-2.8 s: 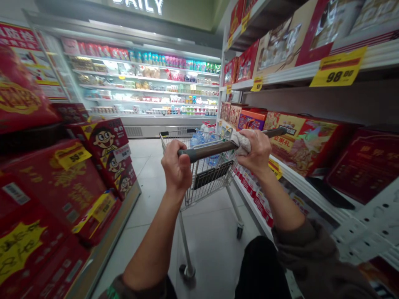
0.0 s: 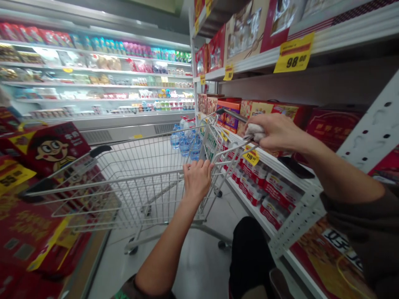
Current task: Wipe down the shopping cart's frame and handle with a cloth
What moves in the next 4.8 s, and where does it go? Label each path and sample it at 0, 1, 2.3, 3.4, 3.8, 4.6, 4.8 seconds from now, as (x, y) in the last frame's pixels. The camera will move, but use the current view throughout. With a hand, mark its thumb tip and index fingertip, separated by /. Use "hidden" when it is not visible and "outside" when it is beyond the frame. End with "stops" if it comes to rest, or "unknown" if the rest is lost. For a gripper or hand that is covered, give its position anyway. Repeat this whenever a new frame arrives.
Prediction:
metal wire shopping cart: (150, 184) (165, 179) (155, 179) (164, 175) (163, 175) (153, 180) (153, 180)
white cloth: (254, 131) (225, 135) (211, 151) (248, 145) (235, 162) (223, 162) (227, 166)
left hand: (213, 165)/(209, 169) (218, 173)/(211, 178) (210, 163)/(208, 167) (207, 162)/(214, 155) (208, 162)/(213, 155) (168, 169)/(165, 176) (176, 168)/(172, 175)
right hand: (257, 139)/(248, 132) (230, 141)/(222, 142) (221, 154)/(209, 151) (242, 156)/(235, 148) (231, 170)/(224, 165) (225, 171)/(217, 165) (228, 172)/(222, 165)

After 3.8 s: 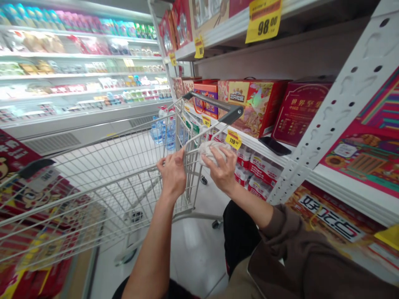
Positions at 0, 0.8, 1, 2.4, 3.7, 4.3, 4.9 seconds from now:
metal wire shopping cart: (122, 181) (118, 186) (119, 185) (126, 192) (128, 193) stops
white cloth: (212, 151) (200, 153) (203, 157) (191, 157) (182, 161) (188, 156) (204, 146)
left hand: (177, 157)/(187, 147) (136, 170)/(136, 178) (146, 168)/(144, 176) (167, 168)/(165, 174) (171, 166)/(172, 170) (128, 180)/(127, 199) (151, 194)/(149, 182)
right hand: (208, 160)/(199, 156) (203, 162)/(194, 157) (205, 163)/(197, 156) (194, 162)/(187, 152) (181, 166)/(178, 156) (189, 166)/(183, 153) (206, 154)/(201, 142)

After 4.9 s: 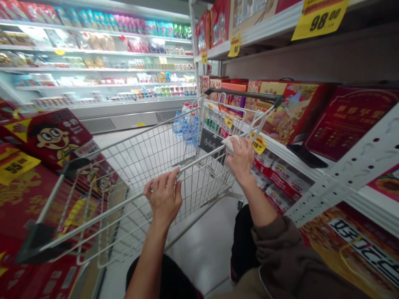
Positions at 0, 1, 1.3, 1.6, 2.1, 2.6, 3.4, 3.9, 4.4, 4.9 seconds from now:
metal wire shopping cart: (162, 176) (162, 176) (161, 178) (163, 176) (169, 175) stops
white cloth: (231, 145) (206, 155) (210, 152) (209, 152) (216, 145) (198, 159) (204, 149) (178, 170) (185, 169) (176, 175)
left hand: (178, 181)/(178, 170) (155, 187)/(155, 192) (148, 194)/(147, 186) (173, 187)/(169, 178) (178, 186)/(173, 174) (170, 189)/(171, 175) (170, 191)/(172, 174) (166, 193)/(167, 176) (166, 193)/(168, 178) (170, 192)/(168, 174)
right hand: (232, 153)/(229, 140) (208, 161)/(203, 151) (215, 159)/(208, 147) (212, 160)/(206, 148) (218, 155)/(212, 141) (204, 165)/(193, 156) (208, 156)/(200, 149) (182, 173)/(177, 169) (192, 174)/(182, 165) (183, 176)/(176, 169)

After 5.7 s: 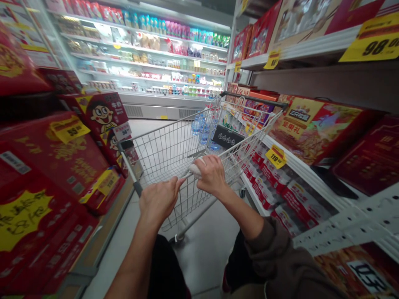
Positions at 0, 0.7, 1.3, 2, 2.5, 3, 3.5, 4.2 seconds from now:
white cloth: (196, 169) (215, 160) (206, 166) (196, 178) (172, 212) (180, 209) (185, 204) (195, 187)
right hand: (202, 174)/(197, 166) (216, 167)/(213, 155) (207, 173)/(203, 161) (196, 188)/(190, 175) (171, 217)/(163, 213) (176, 214)/(170, 210) (188, 203)/(182, 199) (196, 192)/(189, 185)

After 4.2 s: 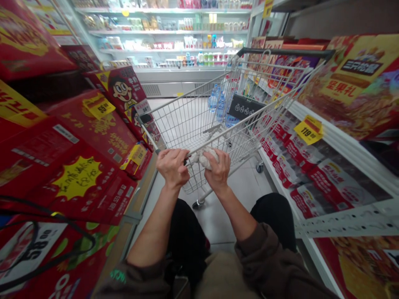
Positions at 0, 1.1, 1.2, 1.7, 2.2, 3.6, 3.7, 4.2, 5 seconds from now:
metal wire shopping cart: (211, 133) (210, 140) (209, 139) (203, 137) (201, 135) (196, 138) (194, 137) (196, 137) (199, 138)
white cloth: (207, 159) (197, 167) (200, 157) (201, 153) (201, 155) (204, 153) (208, 145) (221, 137) (236, 143)
left hand: (186, 171)/(191, 156) (155, 173)/(167, 162) (152, 171)/(163, 161) (162, 143)/(173, 149) (186, 142)/(198, 141) (193, 125)/(208, 131) (192, 126)/(208, 131) (194, 129)/(210, 132) (219, 118)/(227, 133)
right hand: (208, 163)/(201, 156) (201, 166)/(191, 160) (202, 163)/(192, 156) (207, 158)/(196, 150) (206, 157)/(196, 152) (206, 152)/(198, 149) (211, 149)/(202, 144) (223, 145)/(214, 137) (238, 146)/(231, 140)

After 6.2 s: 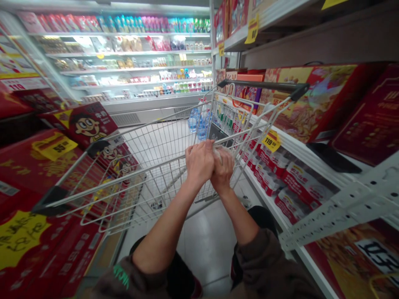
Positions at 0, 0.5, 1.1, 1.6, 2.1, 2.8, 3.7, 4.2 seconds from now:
metal wire shopping cart: (163, 166) (171, 163) (179, 162) (185, 161) (193, 156) (194, 155) (192, 156) (187, 157)
white cloth: (218, 155) (229, 152) (234, 152) (249, 152) (256, 143) (260, 145) (253, 146) (251, 148)
left hand: (207, 139)/(216, 144) (224, 127)/(225, 141) (235, 122)/(236, 139) (248, 117)/(246, 133) (257, 105)/(256, 126) (263, 109)/(259, 132) (238, 159)/(237, 146) (238, 160)/(235, 147)
right hand: (217, 161)/(211, 154) (228, 156)/(222, 146) (239, 154)/(232, 145) (247, 152)/(244, 146) (254, 147)/(251, 138) (261, 147)/(258, 136) (255, 151)/(252, 138) (255, 151)/(252, 138)

